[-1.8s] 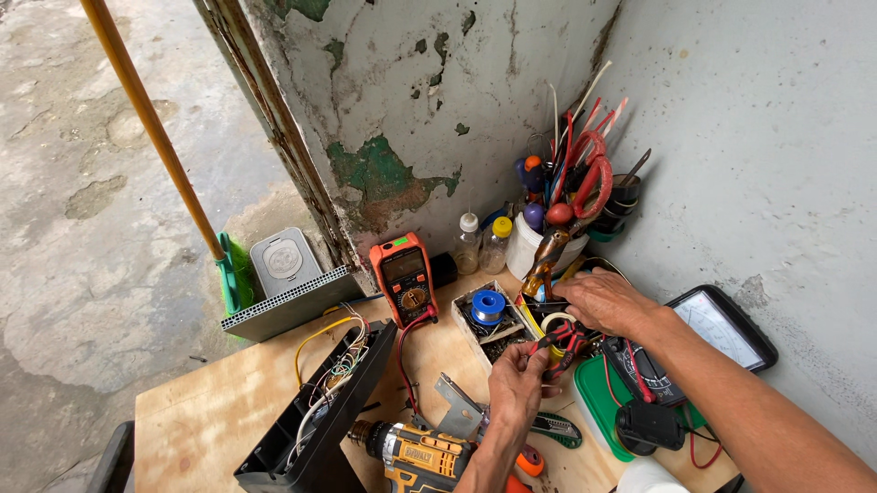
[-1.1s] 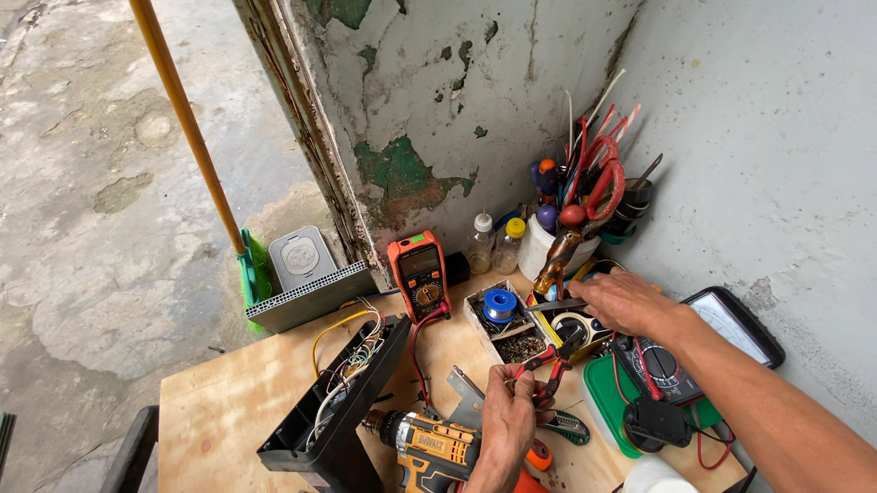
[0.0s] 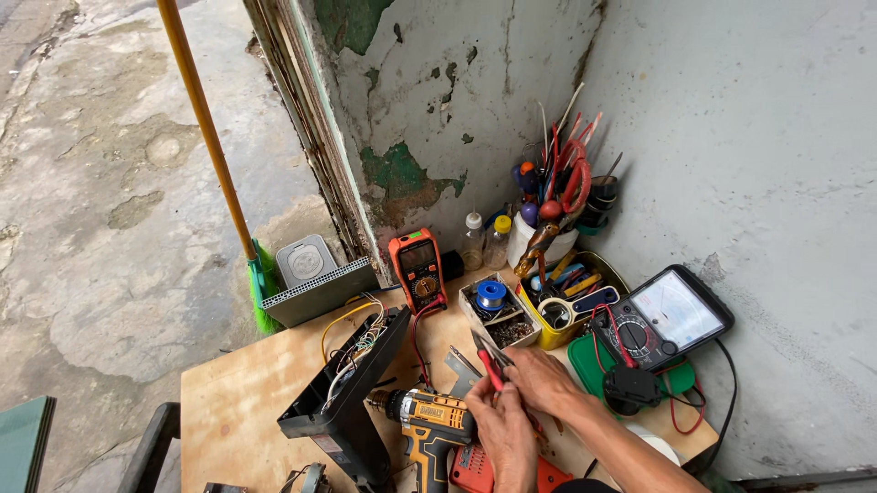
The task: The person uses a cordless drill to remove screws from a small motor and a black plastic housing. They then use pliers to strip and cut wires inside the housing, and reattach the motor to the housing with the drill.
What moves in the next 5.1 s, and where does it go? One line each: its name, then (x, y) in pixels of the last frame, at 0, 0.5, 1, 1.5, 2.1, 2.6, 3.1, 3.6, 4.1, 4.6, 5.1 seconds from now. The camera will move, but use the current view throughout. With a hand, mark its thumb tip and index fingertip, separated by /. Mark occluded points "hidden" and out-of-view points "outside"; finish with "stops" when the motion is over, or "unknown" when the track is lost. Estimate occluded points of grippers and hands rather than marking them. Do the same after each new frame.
orange-handled screwdriver: (504, 363) (541, 382) (541, 382) (541, 382) (541, 382) (541, 382) (541, 382) hidden hidden hidden hidden
yellow-handled wire stripper: hidden hidden hidden hidden (592, 250) (600, 260) (552, 358) (521, 354) stops
magnifying glass with blue and white handle: (555, 314) (555, 314) (559, 318) (561, 317) (565, 314) (545, 298) (549, 297) (553, 296) (553, 296) (545, 300) (546, 307)
black headlamp with gold rim: (632, 388) (632, 388) (632, 388) (632, 388) (632, 388) (632, 388) (610, 374) (589, 362) (582, 377) (608, 378) (607, 376)
left hand: (500, 388)/(488, 384) (523, 394)/(493, 361) (546, 318)/(536, 298) (559, 326)/(551, 305) (566, 325)/(553, 308) (546, 290)/(550, 306) (525, 292)/(527, 278) (547, 415)/(552, 396) (572, 388)/(559, 354) (591, 373)/(589, 354) (597, 371)/(589, 349)
right hand: (512, 372)/(513, 376) (521, 353)/(518, 351) (569, 279)/(549, 273) (594, 275)/(568, 265) (613, 261)/(622, 255) (619, 279)/(625, 284) (558, 368)/(571, 370) (591, 343)/(580, 356) (610, 286)/(596, 281) (584, 272)/(587, 270) (615, 284)/(595, 285)

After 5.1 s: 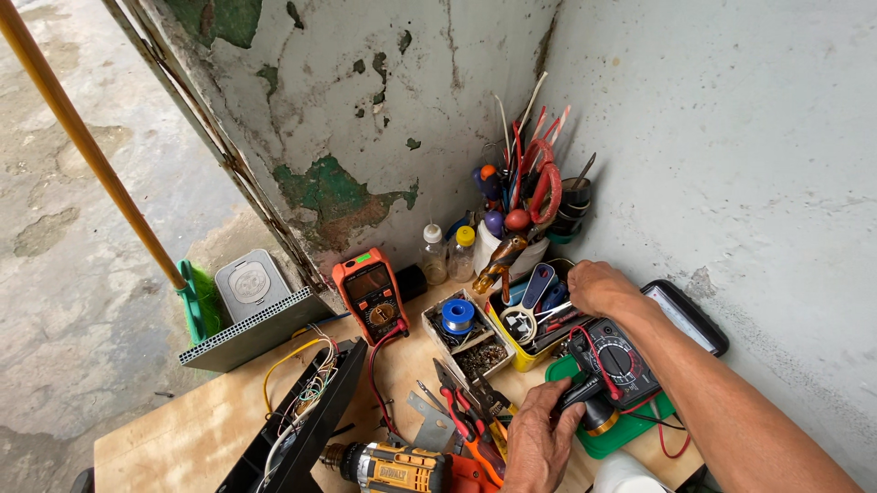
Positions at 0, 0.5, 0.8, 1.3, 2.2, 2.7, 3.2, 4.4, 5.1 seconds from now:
black headlamp with gold rim: (589, 405) (586, 396) (564, 362) (550, 297) (552, 304) stops
red and black cutting pliers: hidden (569, 287) (576, 270) (566, 308) (470, 398) (484, 406) (495, 419) (480, 434) outside
light blue cylindrical tool: (517, 293) (517, 293) (517, 293) (517, 293) (511, 299) (563, 264) (546, 277) (529, 294) (529, 294)
left hand: (578, 407)/(568, 379) (574, 398)/(565, 377) (544, 365)/(542, 355) (527, 318)/(534, 318) (476, 403)/(480, 400) (487, 402)/(490, 405) (502, 416)/(502, 416) (471, 425)/(477, 412) outside
right hand: (592, 298)/(571, 300) (579, 245)/(573, 247) (601, 221)/(597, 221) (617, 281)/(606, 285) (500, 307)/(524, 286) (570, 258)/(576, 241) (573, 262)/(565, 260) (486, 471)/(485, 403) outside

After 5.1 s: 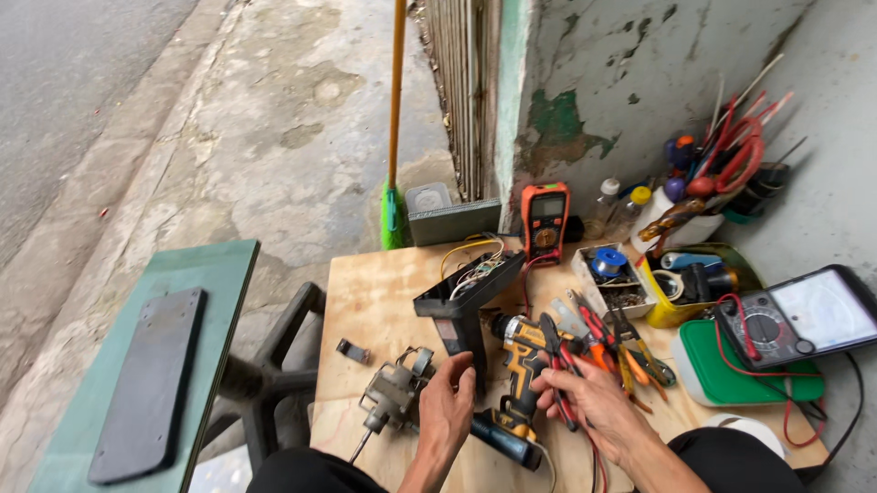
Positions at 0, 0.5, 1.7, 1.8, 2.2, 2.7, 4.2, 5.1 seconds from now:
red and black cutting pliers: (558, 356) (556, 354) (554, 349) (570, 343) (605, 360) (610, 326) (576, 352) (532, 379)
black plastic housing with wires: (469, 288) (469, 288) (503, 266) (519, 281) (530, 315) (503, 306) (474, 341) (481, 350)
left hand: (470, 370)/(475, 354) (467, 375)/(467, 357) (441, 311)/(424, 265) (445, 331)/(428, 271) (454, 372)/(451, 290) (417, 368)/(421, 287) (449, 347)/(448, 342) (453, 339)/(454, 333)
right hand: (542, 371)/(533, 359) (543, 361)/(532, 360) (539, 358)/(535, 365) (553, 357)/(552, 348) (606, 342)/(593, 340) (595, 312)/(591, 315) (559, 347)/(560, 353) (527, 386)/(511, 394)

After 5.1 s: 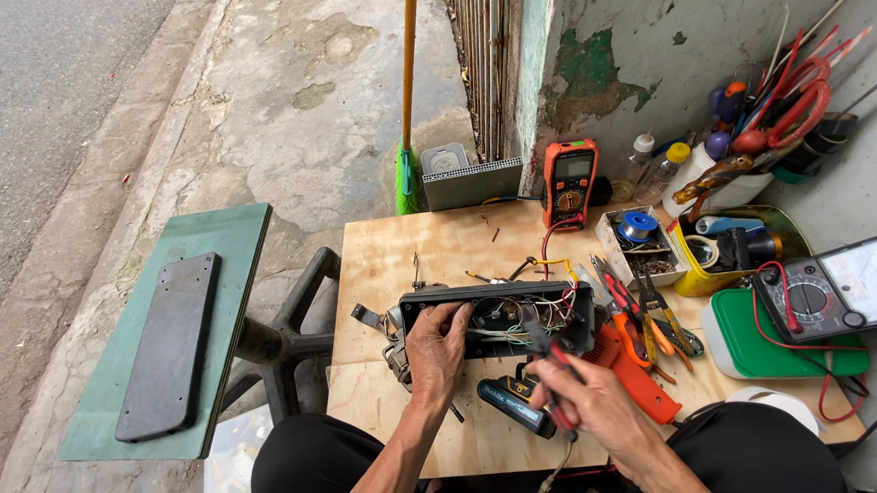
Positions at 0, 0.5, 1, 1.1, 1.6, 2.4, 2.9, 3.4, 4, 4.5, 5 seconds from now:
red and black cutting pliers: (551, 353) (492, 358) (495, 356) (494, 355) (507, 355) (709, 274) (577, 327) (541, 321) (554, 311) (547, 315) (542, 312)
black plastic housing with wires: (497, 320) (495, 323) (497, 322) (495, 322) (496, 323) (496, 316) (501, 299) (498, 299) (499, 296) (497, 288) (499, 288)
left hand: (469, 310)/(470, 304) (460, 320)/(469, 325) (463, 322)/(472, 324) (468, 322)/(474, 325) (455, 310)/(466, 322) (508, 313)/(502, 290) (498, 283)/(495, 275) (478, 276)/(478, 276) (479, 271)/(482, 261) (509, 288)/(500, 282) (514, 280)/(505, 278)
right hand: (545, 361)/(528, 368) (486, 364)/(485, 388) (489, 364)/(483, 384) (487, 366)/(487, 383) (502, 360)/(500, 389) (714, 281)/(682, 292) (569, 336)/(560, 351) (528, 327)/(526, 350) (544, 315)/(540, 339) (540, 319)/(535, 340) (538, 324)/(531, 340)

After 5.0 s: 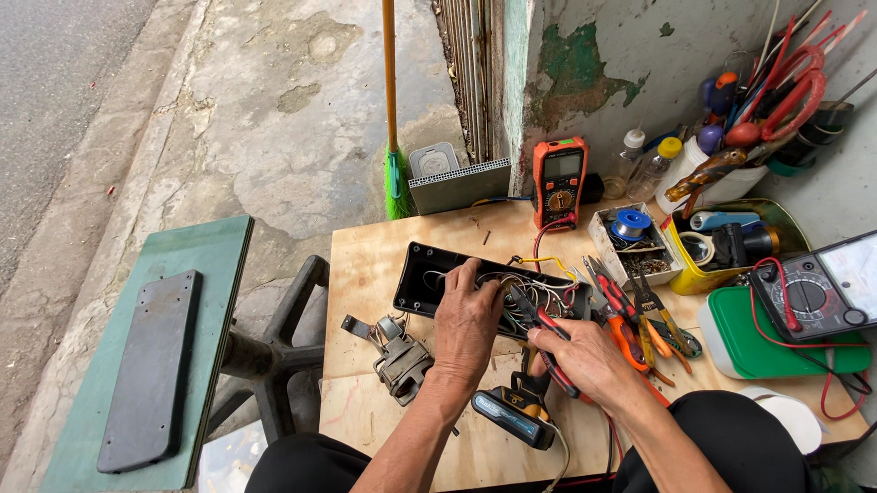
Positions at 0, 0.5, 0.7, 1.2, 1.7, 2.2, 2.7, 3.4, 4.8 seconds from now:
red and black cutting pliers: (536, 319) (540, 307) (538, 306) (537, 304) (538, 303) (537, 304) (538, 306) (622, 291) hidden
black plastic housing with wires: (491, 294) (487, 288) (488, 290) (486, 288) (486, 287) (486, 289) (484, 288) (493, 300) (568, 241)
left hand: (506, 286)/(497, 284) (505, 284)/(499, 283) (505, 284)/(499, 284) (506, 285)/(500, 285) (507, 287)/(500, 288) (505, 288)/(500, 288) (503, 287)/(497, 290) (407, 281)/(397, 265) (409, 273)/(415, 279)
right hand: (532, 331)/(526, 349) (536, 324)/(538, 354) (536, 328)/(539, 359) (535, 326)/(538, 354) (536, 321)/(534, 337) (535, 321)/(531, 337) (536, 321)/(538, 342) (602, 303)/(605, 319) (464, 300)/(477, 263)

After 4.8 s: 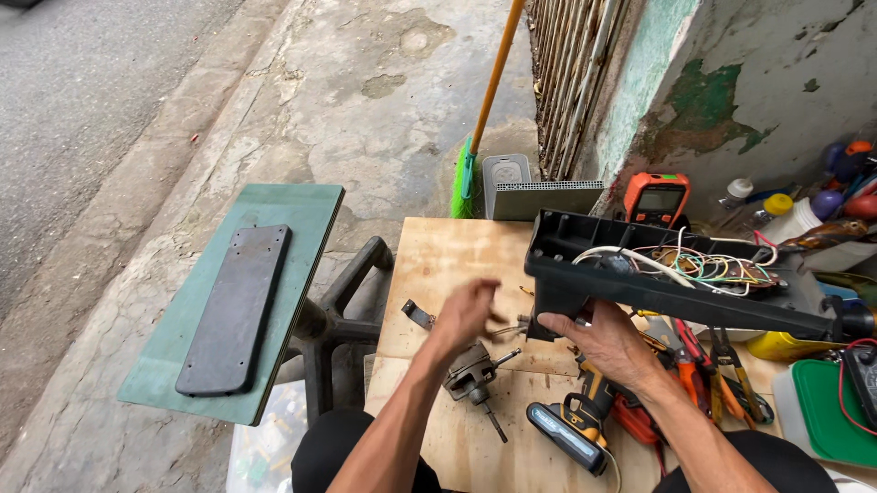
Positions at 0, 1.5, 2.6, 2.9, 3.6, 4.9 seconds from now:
black plastic housing with wires: (671, 277) (765, 270) (277, 216) (133, 302) (144, 295) (135, 302)
flat dark gray cover plate: (236, 310) (236, 310) (236, 310) (236, 310) (256, 299) (237, 273)
left hand: (501, 274)/(498, 282) (546, 323)/(579, 289) (292, 309)/(310, 300) (139, 346)/(175, 350) (145, 347)/(187, 354) (121, 377)/(161, 380)
right hand: (549, 312)/(564, 279) (634, 325)/(625, 291) (303, 334)/(293, 316) (219, 325)/(225, 330) (267, 343)/(311, 305) (375, 359)/(379, 363)

